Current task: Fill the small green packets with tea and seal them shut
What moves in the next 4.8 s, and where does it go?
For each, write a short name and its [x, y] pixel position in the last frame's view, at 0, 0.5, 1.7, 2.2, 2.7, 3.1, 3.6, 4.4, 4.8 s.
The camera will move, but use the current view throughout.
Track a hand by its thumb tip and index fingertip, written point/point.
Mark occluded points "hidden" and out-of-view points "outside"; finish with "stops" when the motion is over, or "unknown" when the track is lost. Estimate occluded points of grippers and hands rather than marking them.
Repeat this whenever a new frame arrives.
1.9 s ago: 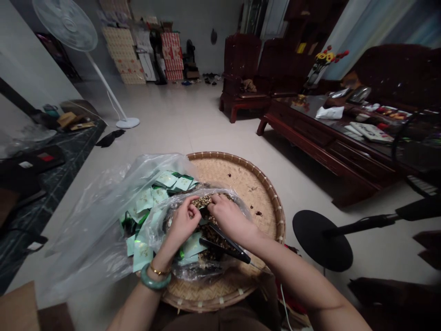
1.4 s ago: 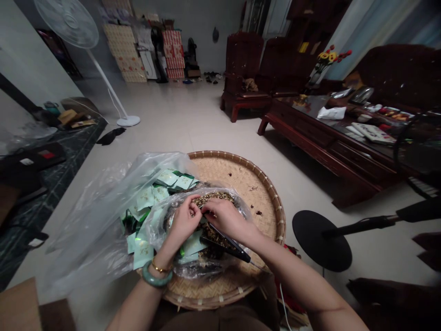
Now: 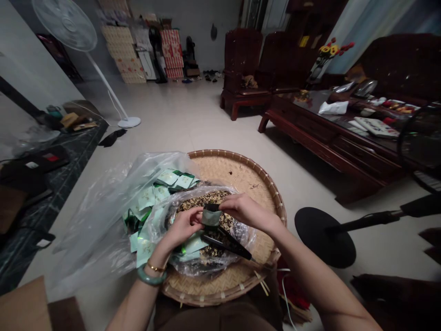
small green tea packet: [211, 217] [211, 214] [207, 222] [209, 211] [208, 218] [208, 221] [210, 227] [207, 219] [208, 219]
left hand: [204, 227]/[208, 213] [202, 218]/[209, 208] [215, 225]/[215, 217] [213, 226]/[212, 218] [209, 214]/[209, 205] [205, 210]/[202, 207] [208, 216]/[207, 209] [205, 215]/[203, 204] [207, 216]/[203, 204]
right hand: [223, 210]/[217, 215] [211, 204]/[215, 212] [220, 223]/[220, 225] [219, 210]/[219, 209] [212, 212]/[212, 215] [213, 209]/[212, 211] [212, 213]/[211, 214] [212, 214]/[211, 209] [215, 212]/[214, 208]

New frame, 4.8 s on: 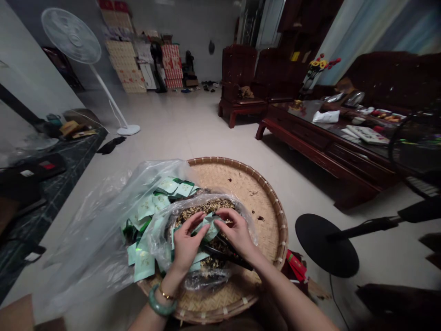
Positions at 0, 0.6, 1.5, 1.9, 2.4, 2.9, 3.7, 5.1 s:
small green tea packet: [209, 228] [209, 228] [209, 234] [209, 237] [208, 243] [203, 237] [200, 237] [206, 242]
black corded heat sealer: [230, 255] [230, 255] [230, 255] [230, 255] [230, 255] [230, 255] [237, 226] [222, 226]
left hand: [208, 225]/[203, 213] [207, 225]/[206, 217] [209, 226]/[208, 225] [207, 224]/[206, 224] [212, 229]/[211, 230] [215, 229]/[214, 225] [213, 231]/[212, 229] [220, 238]/[218, 234]
right hand: [216, 221]/[215, 217] [214, 221]/[212, 221] [212, 224]/[212, 215] [209, 225]/[210, 223] [209, 223]/[209, 224] [206, 219]/[207, 217] [236, 240]/[234, 221] [223, 236]/[218, 234]

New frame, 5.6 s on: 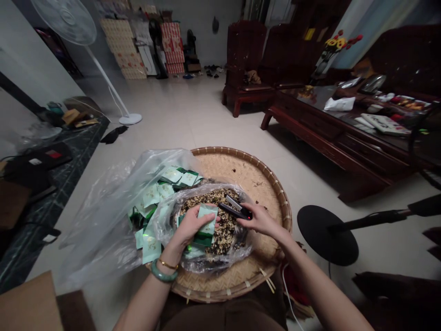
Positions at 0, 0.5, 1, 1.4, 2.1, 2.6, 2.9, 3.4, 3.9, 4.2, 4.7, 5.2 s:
small green tea packet: [205, 225] [212, 229] [216, 225] [218, 193] hidden hidden hidden hidden hidden hidden hidden hidden
small green tea packet: hidden hidden hidden hidden hidden [202, 233] [204, 237] [204, 237] [209, 228] [208, 228] [212, 240] [196, 229]
black corded heat sealer: [236, 208] [238, 213] [240, 219] [241, 222] stops
left hand: [218, 214]/[215, 209] [218, 211]/[218, 215] [205, 206]/[214, 214] [156, 195]/[157, 191] [183, 213]/[183, 203] [196, 238]/[196, 241] [205, 237]/[203, 236] [202, 234]/[203, 234] [201, 230]/[202, 228] [207, 236]/[207, 218] [205, 245]/[212, 231] [196, 234]/[196, 222]
right hand: [238, 220]/[236, 209] [215, 212]/[217, 211] [225, 205]/[227, 209] [235, 184]/[238, 183] [207, 235]/[200, 226] [208, 229]/[206, 211] [214, 225]/[209, 216] [217, 225]/[215, 229] [214, 229]/[215, 234] [212, 229]/[214, 242] [219, 236]/[209, 242] [226, 218]/[221, 209]

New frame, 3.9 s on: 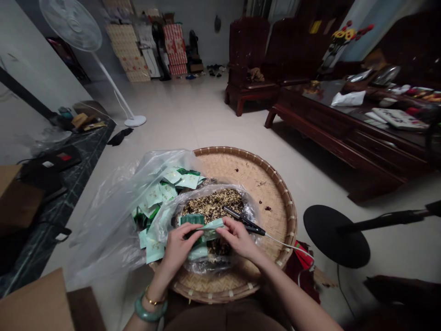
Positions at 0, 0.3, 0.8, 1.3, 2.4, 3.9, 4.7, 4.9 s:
small green tea packet: [210, 229] [209, 229] [213, 241] [197, 230] [200, 228] [206, 223] stops
handful of loose tea: hidden hidden hidden hidden [227, 214] [224, 207] [217, 214] [218, 213]
left hand: [202, 231]/[204, 229] [208, 237]/[208, 219] [207, 246]/[213, 232] [197, 235]/[198, 223] [199, 231]/[198, 219] [215, 225]/[218, 224] stops
right hand: [215, 230]/[217, 235] [213, 230]/[216, 243] [220, 238]/[211, 244] [228, 219]/[223, 210] [226, 200]/[218, 204] [231, 191]/[227, 195] [225, 201]/[210, 199] [228, 200]/[215, 196]

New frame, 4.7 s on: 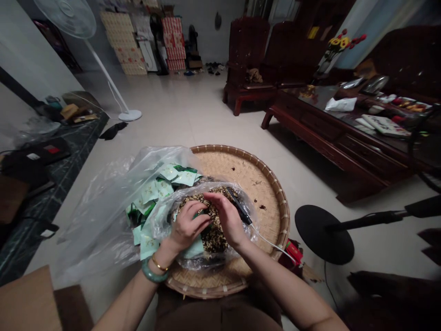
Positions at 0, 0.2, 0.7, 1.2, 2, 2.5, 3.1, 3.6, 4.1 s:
small green tea packet: [200, 219] [200, 219] [200, 219] [200, 220] [200, 221] [204, 225] [209, 223] [210, 228] [208, 230]
left hand: [208, 219]/[211, 219] [210, 221]/[213, 220] [211, 226]/[208, 225] [205, 224]/[206, 225] [205, 225]/[206, 227] [207, 229]/[208, 229] [211, 216]/[210, 220] [212, 213]/[211, 215] [212, 217]/[211, 220]
right hand: [223, 198]/[207, 196] [226, 197]/[213, 193] [211, 233]/[207, 224] [220, 225]/[215, 230] [209, 230]/[215, 231] [209, 236]/[206, 231] [215, 217]/[213, 218] [214, 213]/[216, 214] [211, 216]/[212, 214]

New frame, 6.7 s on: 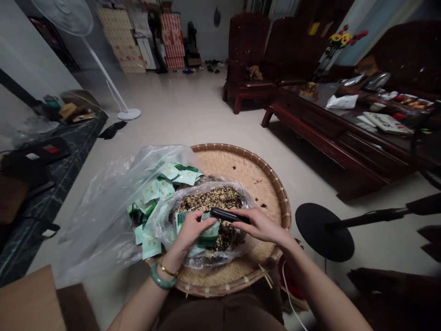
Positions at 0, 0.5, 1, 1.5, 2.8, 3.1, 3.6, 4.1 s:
small green tea packet: [209, 230] [208, 225] [211, 230] [210, 224] [210, 222] [213, 228] [215, 231] [188, 196]
black corded heat sealer: [231, 216] [238, 210] [225, 215] [229, 207] [236, 213] [248, 219] stops
left hand: [218, 219]/[213, 220] [218, 226]/[217, 223] [222, 229]/[219, 225] [220, 223]/[217, 223] [220, 223]/[218, 220] [219, 218]/[217, 217] [211, 212]/[213, 217] [172, 192]/[168, 194]
right hand: [233, 223]/[222, 212] [236, 221]/[230, 207] [226, 223]/[218, 215] [228, 215]/[224, 202] [233, 211]/[231, 205] [214, 213]/[216, 217] [217, 220]/[216, 213] [217, 223]/[216, 209]

